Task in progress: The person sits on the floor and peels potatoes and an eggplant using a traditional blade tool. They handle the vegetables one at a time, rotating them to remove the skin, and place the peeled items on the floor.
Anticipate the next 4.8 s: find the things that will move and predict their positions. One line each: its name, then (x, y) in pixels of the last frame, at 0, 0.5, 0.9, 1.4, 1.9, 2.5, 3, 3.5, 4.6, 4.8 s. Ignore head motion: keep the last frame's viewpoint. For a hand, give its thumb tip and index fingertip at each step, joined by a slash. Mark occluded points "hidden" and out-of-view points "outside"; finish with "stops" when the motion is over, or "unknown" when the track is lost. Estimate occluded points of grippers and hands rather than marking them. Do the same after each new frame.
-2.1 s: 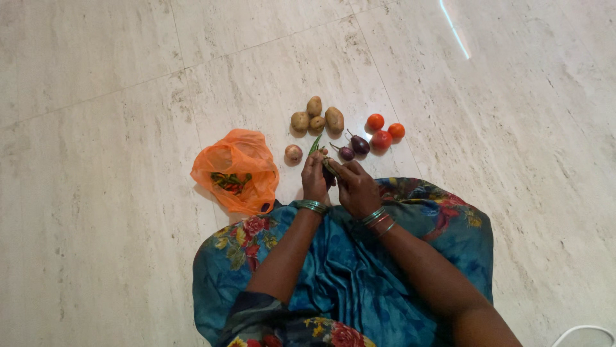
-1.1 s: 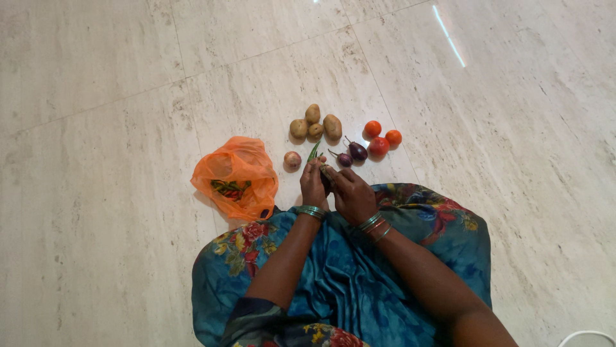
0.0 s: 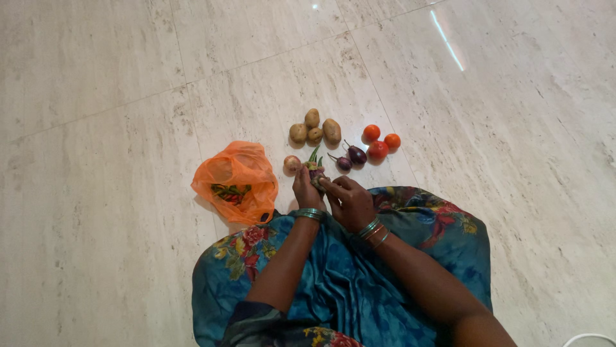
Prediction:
purple eggplant with green cap: (317, 177) (320, 182) (324, 184) (324, 183) (326, 184) (329, 180) (330, 177) (330, 176) (333, 175) (324, 173)
small dark scraping tool: (319, 182) (327, 176) (330, 173) (330, 175) (331, 174) (330, 169) (338, 166) (336, 167) (338, 163) (332, 169)
left hand: (302, 166)/(313, 165) (303, 168)/(314, 168) (308, 171)/(317, 169) (309, 170)/(321, 167) (312, 169)/(323, 167) (314, 164)/(327, 170) (312, 160)/(325, 163) (316, 161)/(328, 173) (320, 163)/(328, 162) (310, 161)/(322, 160)
right hand: (329, 193)/(320, 178) (333, 188)/(327, 172) (336, 183)/(332, 169) (333, 186)/(330, 171) (335, 184)/(332, 169) (338, 179)/(333, 165) (340, 175)/(334, 159) (339, 177)/(334, 162) (344, 173)/(339, 160) (338, 181)/(332, 167)

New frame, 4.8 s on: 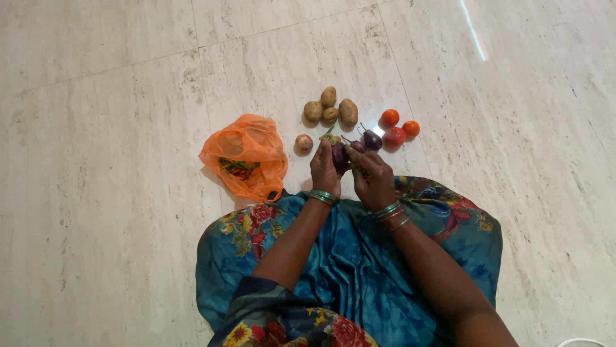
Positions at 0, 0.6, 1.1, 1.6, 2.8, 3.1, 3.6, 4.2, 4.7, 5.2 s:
purple eggplant with green cap: (339, 155) (334, 159) (339, 155) (346, 153) (340, 151) (352, 156) (353, 155) (350, 153) stops
small dark scraping tool: (348, 152) (342, 159) (348, 152) (354, 145) (347, 148) (358, 145) (359, 144) (356, 144) (361, 141) (361, 142)
left hand: (325, 142)/(337, 141) (319, 139)/(331, 142) (324, 138)/(335, 140) (334, 139)/(341, 139) (328, 140)/(340, 137) (341, 142)/(353, 140) (339, 142)/(350, 143) (345, 144)/(347, 135) (339, 142)/(348, 136) (353, 150)/(350, 136)
right hand: (354, 165)/(349, 150) (347, 172)/(343, 155) (352, 165)/(347, 149) (358, 154)/(355, 140) (353, 163)/(348, 145) (363, 157)/(358, 137) (364, 154)/(360, 137) (362, 155)/(357, 138) (365, 152)/(362, 134) (366, 155)/(364, 136)

